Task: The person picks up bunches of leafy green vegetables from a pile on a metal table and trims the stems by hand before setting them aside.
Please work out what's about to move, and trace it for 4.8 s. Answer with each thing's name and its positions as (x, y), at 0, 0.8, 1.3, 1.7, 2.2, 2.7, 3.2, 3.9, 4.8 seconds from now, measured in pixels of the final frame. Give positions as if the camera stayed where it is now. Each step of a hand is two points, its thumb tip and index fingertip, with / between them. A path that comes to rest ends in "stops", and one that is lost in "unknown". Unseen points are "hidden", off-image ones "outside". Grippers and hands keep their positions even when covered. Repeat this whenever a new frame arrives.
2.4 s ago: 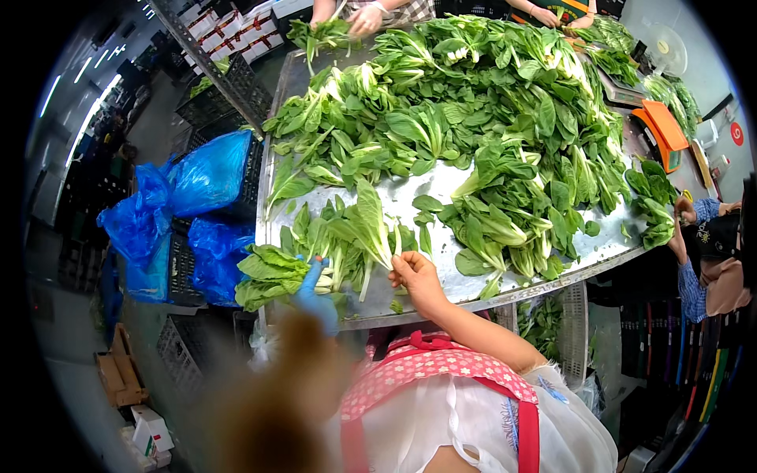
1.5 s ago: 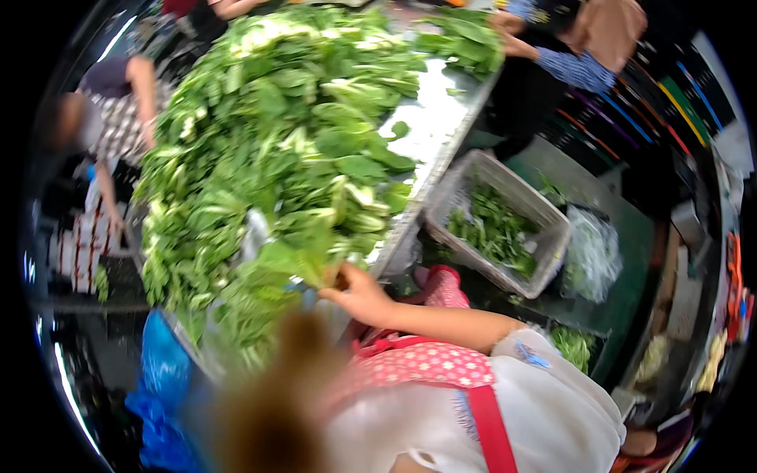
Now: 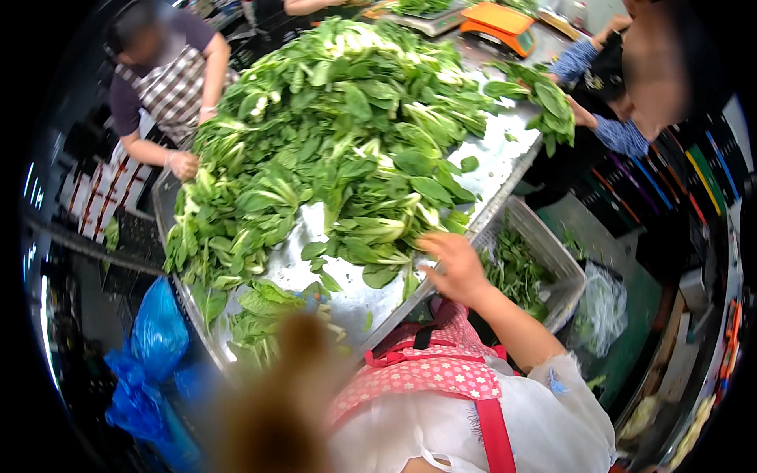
bunch of trimmed bok choy: (272, 303) (277, 328) (271, 329) (277, 328) (279, 327) (280, 323) (280, 343) (274, 341) (274, 357)
large leafy bok choy head: hidden (335, 229) (335, 229) (348, 229) (308, 207) (305, 267) (292, 300) (294, 310) (310, 290)
left hand: (314, 299)/(316, 295) (318, 316)/(318, 312) (305, 324)/(300, 317) (313, 326)/(312, 317) (320, 325)/(309, 315) (327, 303)/(317, 297) (322, 322)/(319, 325) (313, 326)/(303, 324) (313, 334)/(310, 327)
right hand: (425, 269)/(422, 242) (392, 275)/(368, 235) (399, 239)/(378, 202) (385, 252)/(375, 234) (349, 227)/(347, 227) (343, 300)/(343, 291) (331, 314)/(332, 308) (333, 328)/(332, 322) (332, 315)/(338, 310)

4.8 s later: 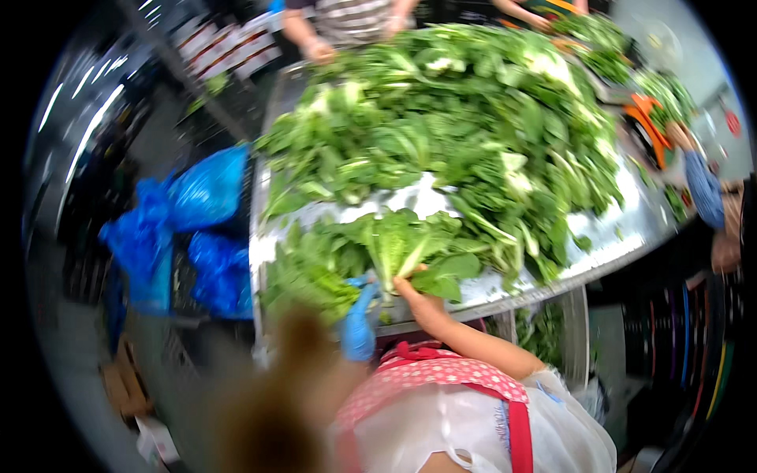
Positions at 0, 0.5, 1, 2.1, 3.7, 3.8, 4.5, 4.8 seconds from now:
bunch of trimmed bok choy: (317, 287) hidden hidden (321, 282) (345, 268) (344, 268) stops
large leafy bok choy head: (402, 251) (629, 352) outside hidden hidden hidden hidden hidden
small bok choy head: hidden hidden hidden (422, 247) (390, 254) (390, 254) (372, 248) (376, 258)
left hand: (368, 288)/(368, 280) (393, 247)/(402, 241) (468, 258)/(476, 255) (365, 305)/(359, 296) (391, 285)/(384, 272) (390, 286)/(384, 273) (383, 285)/(376, 275) (381, 281)/(375, 271)
right hand: (394, 282)/(400, 280) (591, 367)/(597, 365) outside (452, 275)/(460, 271) (406, 285)/(410, 280) (406, 284)/(409, 280) (399, 290)/(402, 282) (403, 298)/(401, 293)

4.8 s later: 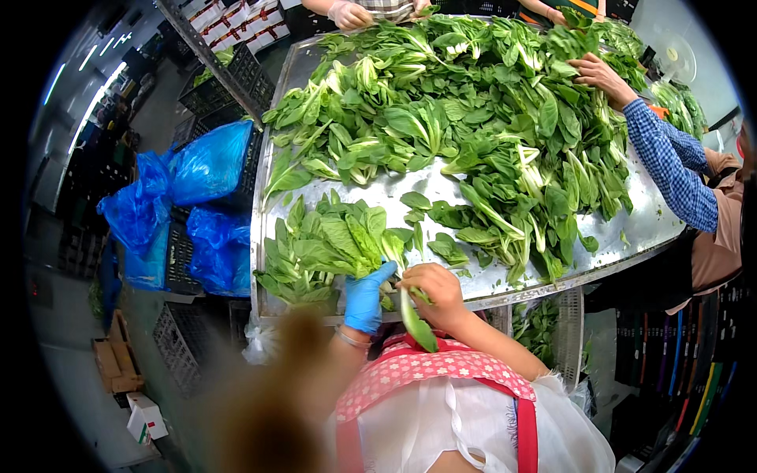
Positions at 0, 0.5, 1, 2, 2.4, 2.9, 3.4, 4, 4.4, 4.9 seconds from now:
bunch of trimmed bok choy: (348, 245) (338, 248) (340, 250) (319, 248) (310, 234) (409, 244) (577, 221) (634, 228) (634, 225) (643, 237)
small bok choy head: (388, 240) (381, 244) (374, 248) (351, 244) hidden hidden hidden hidden hidden hidden
left hand: (391, 264)/(385, 253) (380, 268)/(375, 257) (381, 270)/(378, 258) (359, 266)/(354, 255) (357, 252)/(356, 239) (451, 263)/(451, 234) (565, 289)/(558, 236) (506, 268)/(503, 249) (435, 269)/(430, 252) (483, 317)/(487, 311)
right hand: (412, 284)/(411, 278) (403, 274)/(404, 272) (406, 278)/(415, 270) (378, 281)/(380, 274) (400, 280)/(403, 273) (433, 292)/(465, 234) (586, 253)/(596, 231) (633, 246)/(650, 228) (634, 247)/(658, 220) (362, 462)/(341, 429)

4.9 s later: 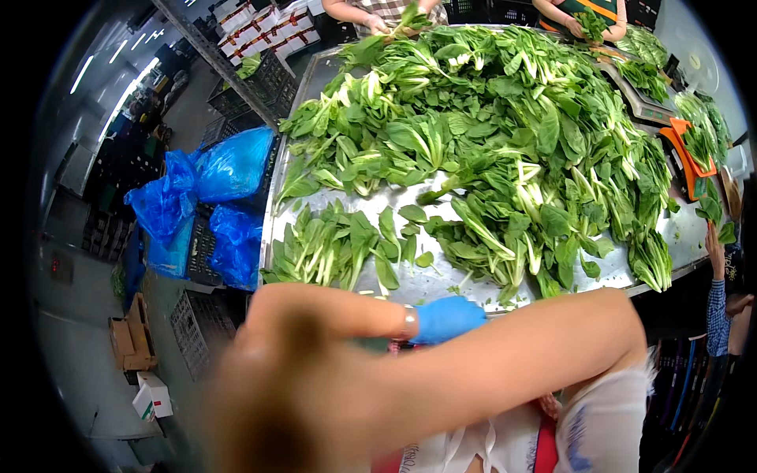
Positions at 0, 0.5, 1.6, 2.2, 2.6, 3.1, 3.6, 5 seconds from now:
heap of loose bok choy leaves: (334, 246) (334, 246) (358, 222) (556, 268) (544, 356) stops
large handful of bok choy: hidden hidden hidden hidden (514, 192) (514, 192) (514, 192) (516, 169)
left hand: (467, 334)/(472, 329) (423, 345)/(436, 336) (348, 249)/(340, 234) (504, 353)/(530, 308) (496, 310)/(527, 266) (469, 272)/(490, 257) (439, 288)/(456, 267) (509, 183)/(541, 156)
right hand: (296, 444)/(286, 413) outside (338, 247)/(374, 223) (519, 322)/(546, 303) (563, 363)/(597, 355) (523, 217)/(534, 185) (558, 244)/(569, 229) (536, 194)/(548, 164)

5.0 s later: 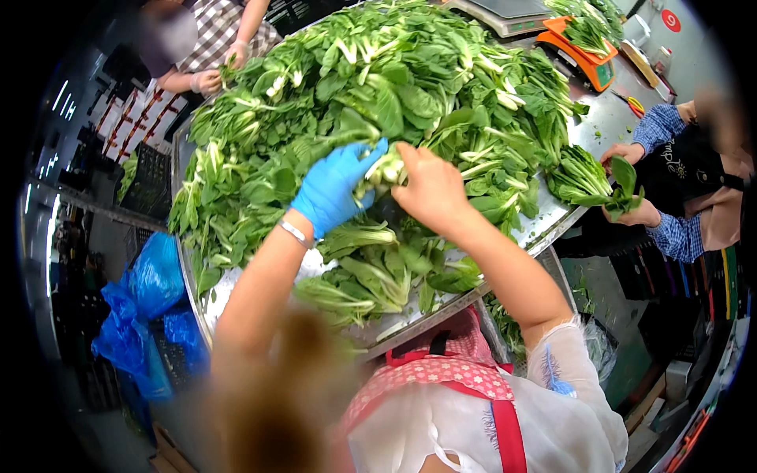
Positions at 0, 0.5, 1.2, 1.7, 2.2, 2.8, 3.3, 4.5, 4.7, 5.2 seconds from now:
large handful of bok choy: (378, 166) (371, 136) (354, 208) hidden hidden hidden hidden hidden hidden hidden
long-leaved bok choy head: hidden hidden hidden hidden hidden (376, 238) (362, 234) (371, 251) (357, 253) (296, 307)
left hand: (370, 190)/(390, 144) (323, 173)/(377, 120) (356, 346)/(328, 291) (371, 268)/(375, 226) (314, 230)/(321, 191) (288, 276)/(292, 238) (318, 322)/(304, 298) (327, 322)/(332, 314) (317, 326)/(321, 321) (329, 333)/(332, 321)
right hand: (406, 186)/(406, 146) (420, 209)/(416, 131) (426, 282)/(420, 231) (433, 238)/(424, 199) (451, 265)/(451, 237) (409, 265)/(423, 258) (407, 259)/(408, 255) (382, 299)/(380, 294) (374, 298)/(374, 292) (360, 318)/(356, 315)

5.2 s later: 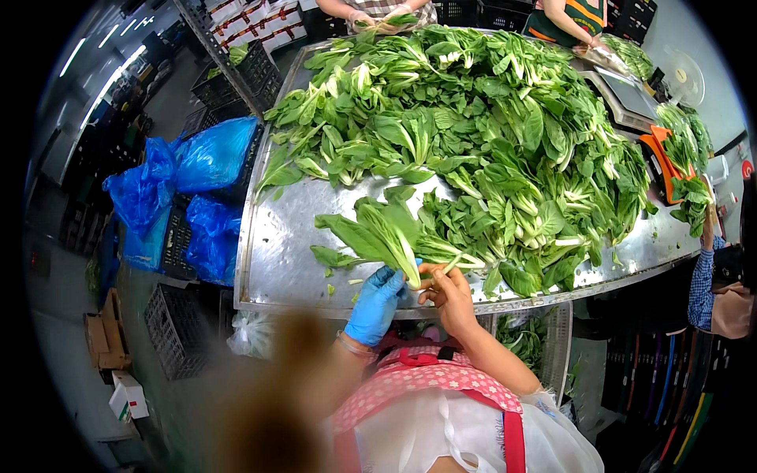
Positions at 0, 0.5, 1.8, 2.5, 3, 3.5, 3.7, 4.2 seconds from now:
long-leaved bok choy head: (381, 236) (314, 229) (368, 266) (320, 258) (333, 254) (344, 255) (352, 258) (326, 257)
slender bok choy sprig: hidden hidden hidden (408, 225) (346, 234) (378, 233) (398, 249) (376, 245)
left hand: (401, 273)/(407, 265) (341, 258)/(339, 250) (387, 294)/(392, 285) (333, 287)/(331, 277) (360, 287)/(355, 278) (379, 286)/(371, 276) (384, 296)/(375, 289) (353, 283)/(342, 264)
right hand: (436, 274)/(430, 271) (396, 275)/(402, 255) (409, 292)/(412, 287) (396, 264)/(399, 260) (355, 277)/(357, 265) (382, 278)/(383, 270) (425, 234)/(427, 234) (391, 292)/(392, 270)

